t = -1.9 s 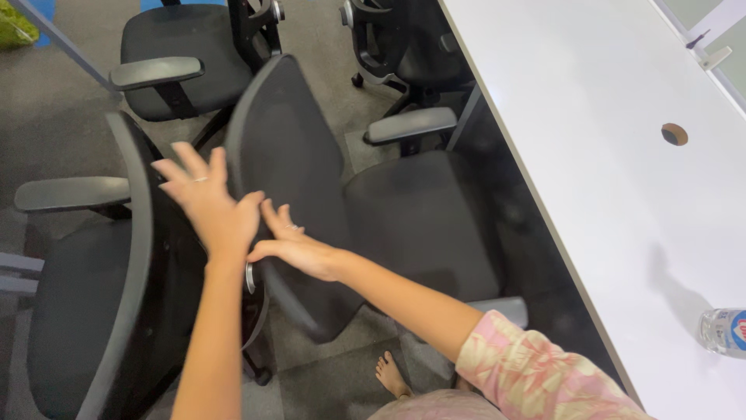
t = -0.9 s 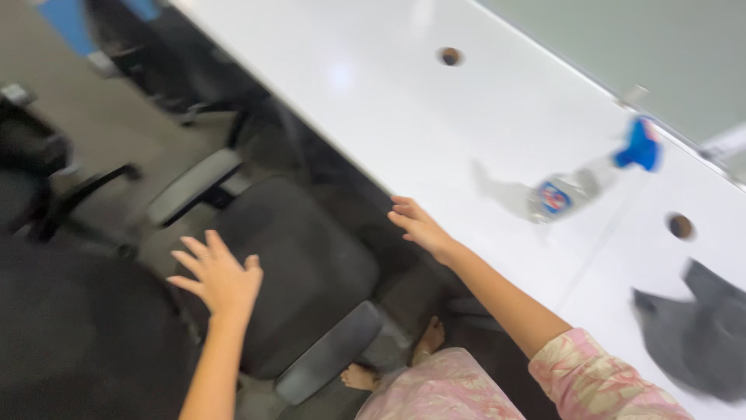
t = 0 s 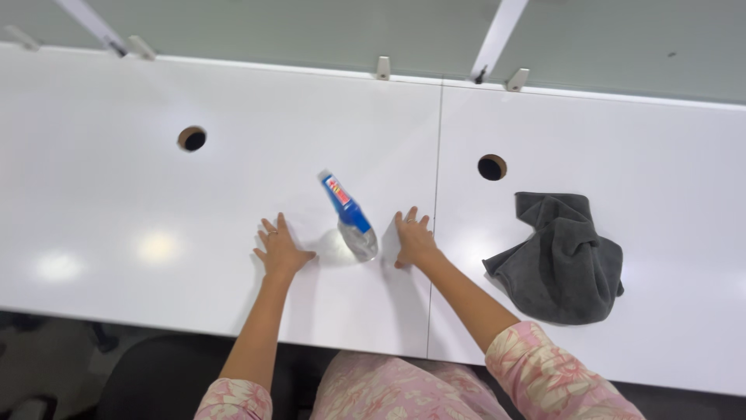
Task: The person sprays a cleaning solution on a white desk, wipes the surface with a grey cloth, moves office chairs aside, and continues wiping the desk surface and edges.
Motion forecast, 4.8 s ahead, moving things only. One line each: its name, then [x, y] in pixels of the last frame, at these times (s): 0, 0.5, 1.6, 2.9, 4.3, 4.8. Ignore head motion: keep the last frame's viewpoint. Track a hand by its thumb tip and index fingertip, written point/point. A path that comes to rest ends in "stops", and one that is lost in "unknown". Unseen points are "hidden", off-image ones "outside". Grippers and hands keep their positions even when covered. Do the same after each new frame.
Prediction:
clear spray bottle with blue trigger: [353, 228] [353, 228] [353, 228] [414, 213] [447, 320] [400, 276]
left hand: [315, 257]/[277, 216] [320, 235]/[298, 164] [323, 234]/[296, 164] [326, 230]/[294, 164] [330, 230]/[298, 164] [333, 229]/[301, 164]
right hand: [397, 269]/[398, 212] [416, 264]/[417, 224] [408, 279]/[404, 208] [414, 185]/[423, 179] [424, 314]/[434, 320] [375, 261]/[388, 270]

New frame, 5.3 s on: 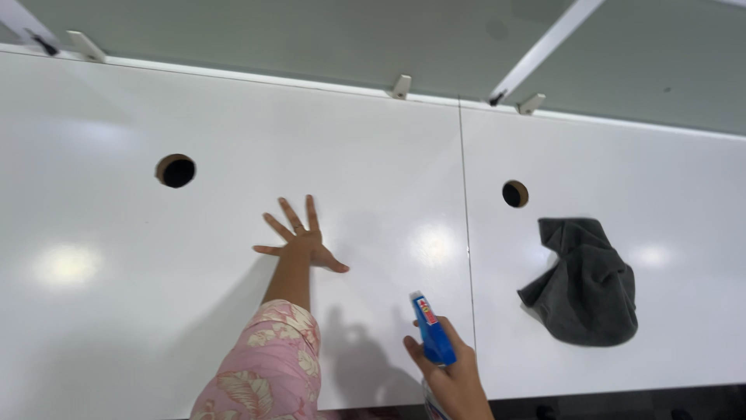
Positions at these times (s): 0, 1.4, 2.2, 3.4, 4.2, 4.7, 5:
clear spray bottle with blue trigger: [437, 356] [356, 219] stops
dark grey cloth: [583, 285] [583, 285] [603, 263] [602, 257] [550, 246] [598, 218] [622, 237]
left hand: [349, 270]/[305, 196] [304, 294]/[273, 267] [433, 251]/[430, 225] [473, 257]/[471, 253] [446, 202]/[431, 181] [420, 176]/[427, 160] [401, 144]/[393, 126]
right hand: [407, 339]/[416, 328] [203, 277]/[223, 201] [513, 272]/[511, 262] [514, 227]/[518, 215] [461, 255]/[469, 262] [460, 212]/[463, 200] [466, 215]/[470, 192]

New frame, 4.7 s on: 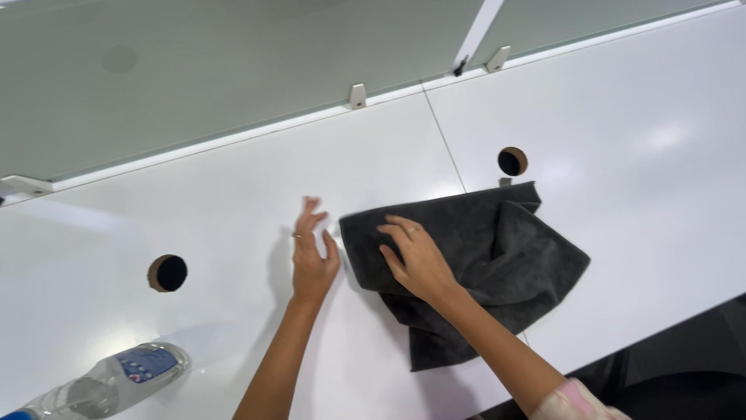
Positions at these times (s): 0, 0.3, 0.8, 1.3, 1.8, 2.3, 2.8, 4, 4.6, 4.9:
dark grey cloth: [472, 268] [551, 230] [605, 178] [545, 164] [543, 133] [528, 100] [584, 126] [588, 190] [600, 217] [596, 257]
left hand: [325, 230]/[321, 213] [302, 194]/[285, 179] [318, 192]/[301, 175] [327, 189]/[307, 177] [332, 188]/[310, 177] [335, 188]/[315, 176] [335, 185]/[316, 173] [319, 182]/[297, 172] [293, 187]/[269, 177] [303, 195]/[279, 184]
right hand: [384, 249]/[383, 232] [401, 239]/[396, 211] [473, 162]/[467, 144] [497, 91]/[499, 73] [435, 132]/[449, 109] [362, 199]/[356, 167] [491, 133]/[493, 105] [428, 270]/[425, 232] [513, 230]/[530, 203] [460, 256]/[482, 228]

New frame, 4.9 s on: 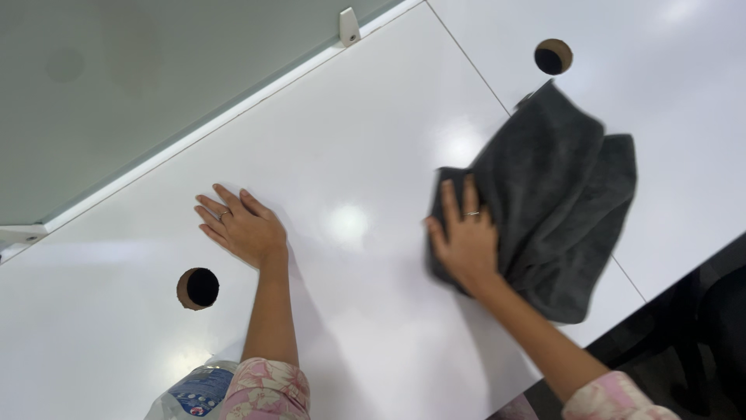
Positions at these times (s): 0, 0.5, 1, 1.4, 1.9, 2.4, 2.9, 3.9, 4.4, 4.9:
dark grey cloth: [542, 210] [499, 268] [501, 290] [571, 250] [552, 298] [509, 302] [545, 262] [475, 229] [503, 241] [448, 211]
left hand: [241, 192]/[213, 186] [274, 245]/[251, 227] [279, 293]/[258, 275] [280, 298]/[258, 281] [284, 297]/[262, 280] [286, 295]/[262, 277] [277, 254]/[239, 233] [295, 221]/[269, 198] [291, 188]/[267, 171] [271, 184]/[248, 170]
right hand: [429, 221]/[448, 185] [377, 344]/[368, 301] [446, 409]/[428, 359] [536, 289]/[535, 247] [436, 371]/[440, 324] [385, 339]/[369, 307] [468, 196]/[469, 165] [351, 265]/[342, 233] [377, 257]/[363, 231] [319, 188]/[305, 164]

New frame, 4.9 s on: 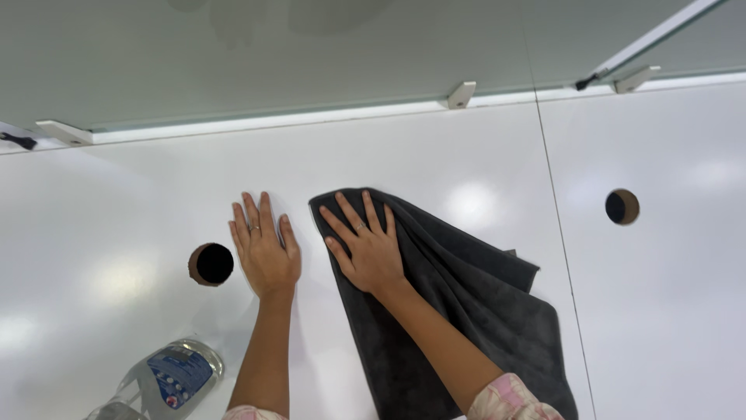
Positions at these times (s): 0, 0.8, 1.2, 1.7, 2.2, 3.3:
dark grey cloth: [449, 315] [463, 249] [509, 238] [451, 278] [430, 340] [584, 347]
left hand: [281, 216]/[263, 193] [273, 218]/[257, 195] [271, 215]/[253, 193] [268, 218]/[251, 195] [257, 223]/[239, 200] [266, 300]/[252, 274]
right hand: [328, 240]/[323, 208] [427, 154]/[433, 120] [492, 136]/[512, 109] [359, 234]/[374, 198] [321, 357]/[323, 315] [545, 338]/[555, 309]

